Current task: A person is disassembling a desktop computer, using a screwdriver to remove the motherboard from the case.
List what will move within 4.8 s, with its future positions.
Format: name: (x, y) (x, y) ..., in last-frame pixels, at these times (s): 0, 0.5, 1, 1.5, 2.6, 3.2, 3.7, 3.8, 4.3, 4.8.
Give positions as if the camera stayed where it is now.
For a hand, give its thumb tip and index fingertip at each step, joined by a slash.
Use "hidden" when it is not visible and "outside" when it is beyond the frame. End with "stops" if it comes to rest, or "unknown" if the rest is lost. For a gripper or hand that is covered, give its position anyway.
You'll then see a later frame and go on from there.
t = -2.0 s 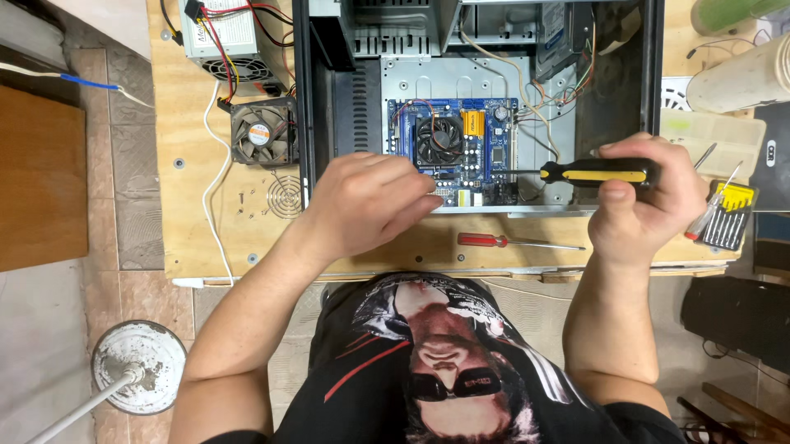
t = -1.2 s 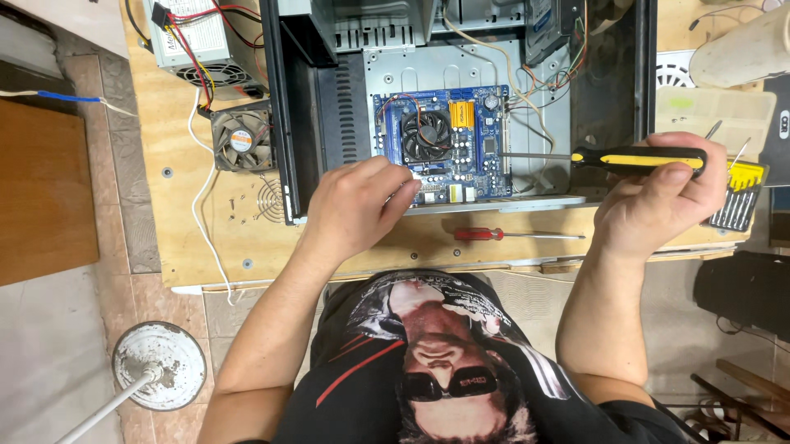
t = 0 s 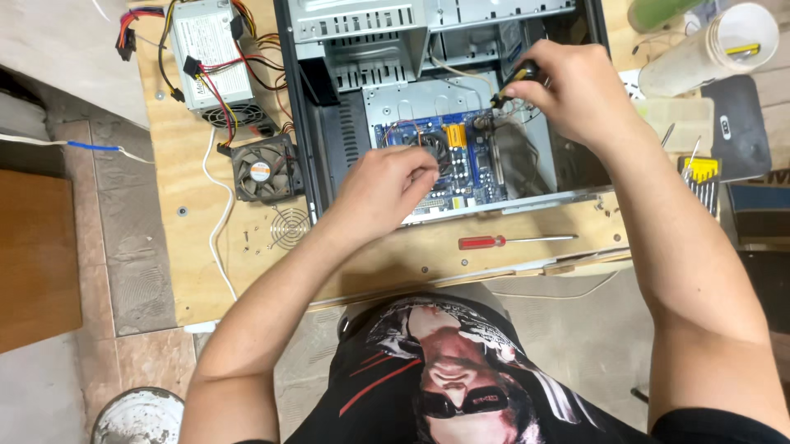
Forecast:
black and yellow screwdriver: (513, 86) (490, 64) (490, 63) (490, 62) (470, 81) (475, 79) (467, 82) stops
left hand: (434, 166)/(437, 171) (491, 98)/(483, 83) (491, 92)/(480, 85) (489, 95)/(480, 86) (490, 106)/(478, 98) (488, 102)/(476, 99) (486, 100)/(485, 90) (483, 100)/(478, 91) (482, 109)/(477, 94) (484, 106)/(475, 95)
right hand: (507, 87)/(525, 69) (485, 81)/(495, 61) (481, 75)/(494, 55) (482, 79)/(495, 62) (479, 87)/(492, 79) (471, 81)/(496, 77) (488, 88)/(479, 77) (469, 91)/(481, 77) (481, 92)/(486, 76) (476, 81)/(490, 71)

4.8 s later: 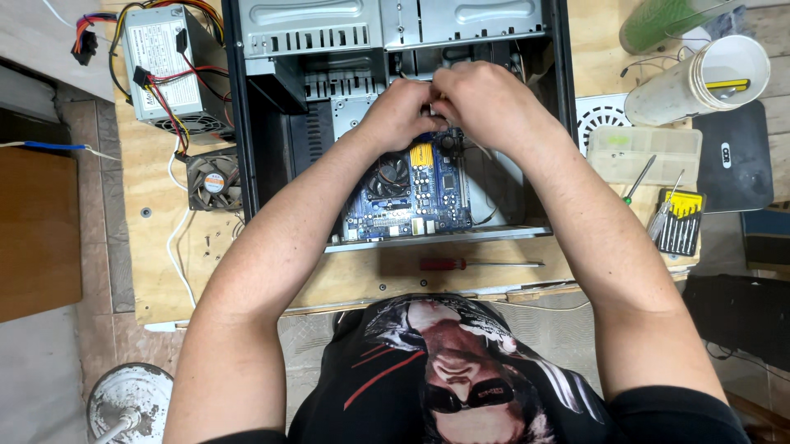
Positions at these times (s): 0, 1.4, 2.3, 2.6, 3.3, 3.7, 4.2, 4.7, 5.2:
black and yellow screwdriver: (431, 109) (431, 105) (442, 92) (440, 90) (441, 92) (448, 85) (450, 82) (424, 40) (419, 39)
left hand: (450, 130)/(441, 118) (442, 127)/(440, 112) (443, 124)/(446, 107) (439, 120)/(441, 104) (445, 121)/(440, 105) (444, 118)/(442, 105) (446, 118)/(444, 107) (433, 67)/(424, 58) (425, 52)/(412, 50)
right hand: (438, 106)/(453, 97) (431, 101)/(436, 96) (433, 86)/(462, 79) (443, 94)/(420, 66) (440, 84)/(456, 79) (436, 85)/(450, 74) (432, 88)/(447, 63) (456, 83)/(459, 80) (443, 129)/(440, 139)

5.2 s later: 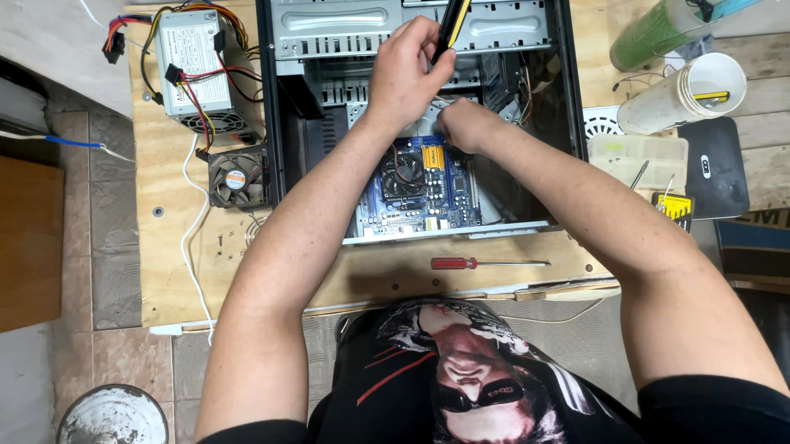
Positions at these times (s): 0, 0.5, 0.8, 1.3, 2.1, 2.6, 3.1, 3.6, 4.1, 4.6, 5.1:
black and yellow screwdriver: (444, 41) (448, 47) (448, 45) (446, 43) (436, 63) (440, 64) (450, 65) (450, 78) (481, 127) (466, 175) (465, 183)
left hand: (449, 53)/(438, 50) (452, 59)/(439, 56) (453, 59)/(439, 57) (451, 56)/(438, 53) (448, 60)/(424, 70) (454, 61)/(435, 70) (454, 75)/(441, 73) (446, 98)/(446, 90) (478, 154)/(459, 142) (467, 191)/(452, 186) (461, 193)/(457, 197)
right hand: (453, 133)/(450, 142) (451, 140)/(445, 147) (445, 147)/(445, 146) (448, 139)/(464, 138) (414, 296)/(410, 297) (402, 270)/(407, 269) (506, 275)/(504, 276) (460, 55)/(466, 17) (474, 134)/(484, 115) (469, 187)/(483, 175) (465, 198)/(484, 186)

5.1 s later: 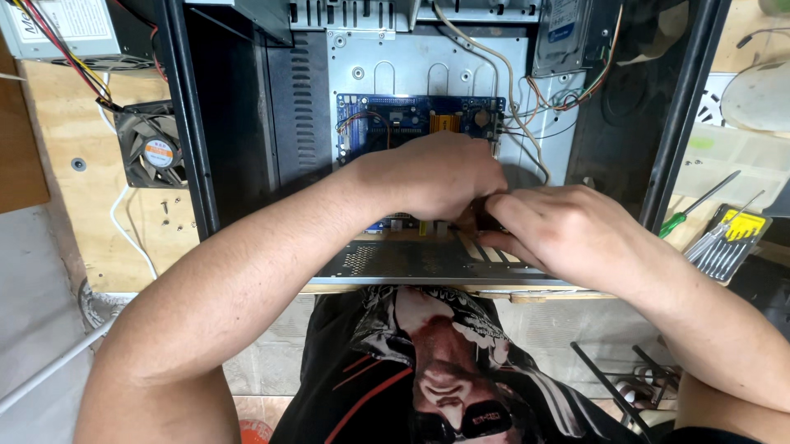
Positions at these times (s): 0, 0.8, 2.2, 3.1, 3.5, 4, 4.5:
black and yellow screwdriver: (485, 212) (479, 217) (487, 235) (487, 233) (490, 226) (491, 231) (483, 230)
left hand: (477, 220)/(471, 223) (471, 233)/(466, 225) (466, 243)/(477, 228) (469, 236)/(490, 242) (471, 247)/(484, 220) (470, 243)/(487, 222) (468, 235)/(477, 242)
right hand: (481, 240)/(511, 233) (489, 240)/(507, 242) (486, 281)/(494, 220) (521, 273)/(491, 254) (500, 254)/(508, 229) (492, 271)/(494, 230) (494, 258)/(496, 234)

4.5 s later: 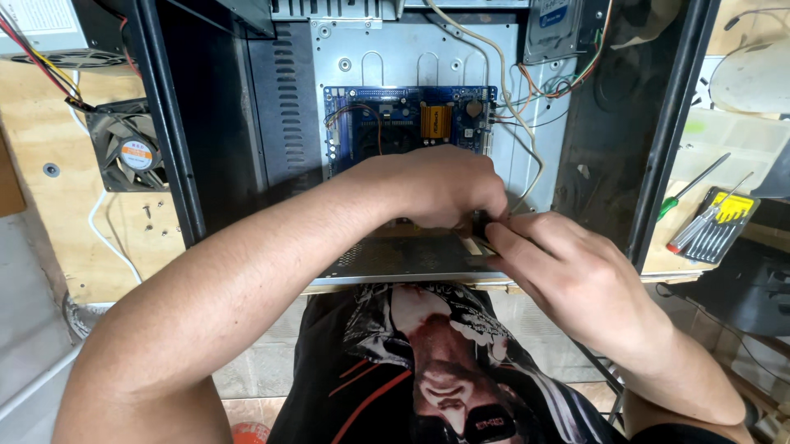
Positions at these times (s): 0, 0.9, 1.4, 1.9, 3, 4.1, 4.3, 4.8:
black and yellow screwdriver: (483, 226) (488, 218) (485, 218) (494, 218) (495, 214) (639, 235) (566, 249) (443, 325)
left hand: (468, 231)/(476, 237) (466, 221)/(467, 230) (475, 222)/(465, 232) (490, 234)/(484, 217) (485, 224)/(485, 214) (406, 423)/(411, 360) outside (83, 301)/(108, 294)
right hand: (497, 254)/(497, 230) (488, 256)/(506, 217) (498, 263)/(488, 227) (507, 236)/(512, 214) (510, 234)/(516, 211) (731, 253)/(697, 252) (667, 274)/(656, 242) (501, 334)/(503, 319)

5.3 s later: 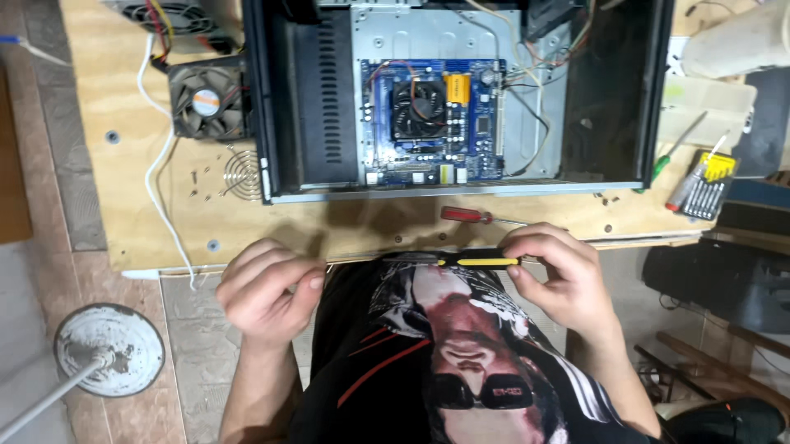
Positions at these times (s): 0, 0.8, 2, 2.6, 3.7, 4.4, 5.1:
black and yellow screwdriver: (463, 261) (522, 264) (450, 267) hidden hidden hidden hidden
red-handled screwdriver: (499, 220) (499, 220) (497, 209) (665, 274) (533, 164) (525, 158) (508, 122)
left hand: (334, 264)/(333, 263) (451, 285)/(451, 270) (389, 266)/(395, 268) (341, 250)/(344, 247) (362, 239)/(361, 242) (365, 234)/(365, 234) (467, 93)/(505, 67)
right hand: (507, 260)/(508, 252) (586, 260)/(582, 250) (458, 217)/(455, 204) (658, 309)/(643, 268) (541, 168)/(564, 141) (538, 163)/(562, 138) (532, 137)/(517, 133)

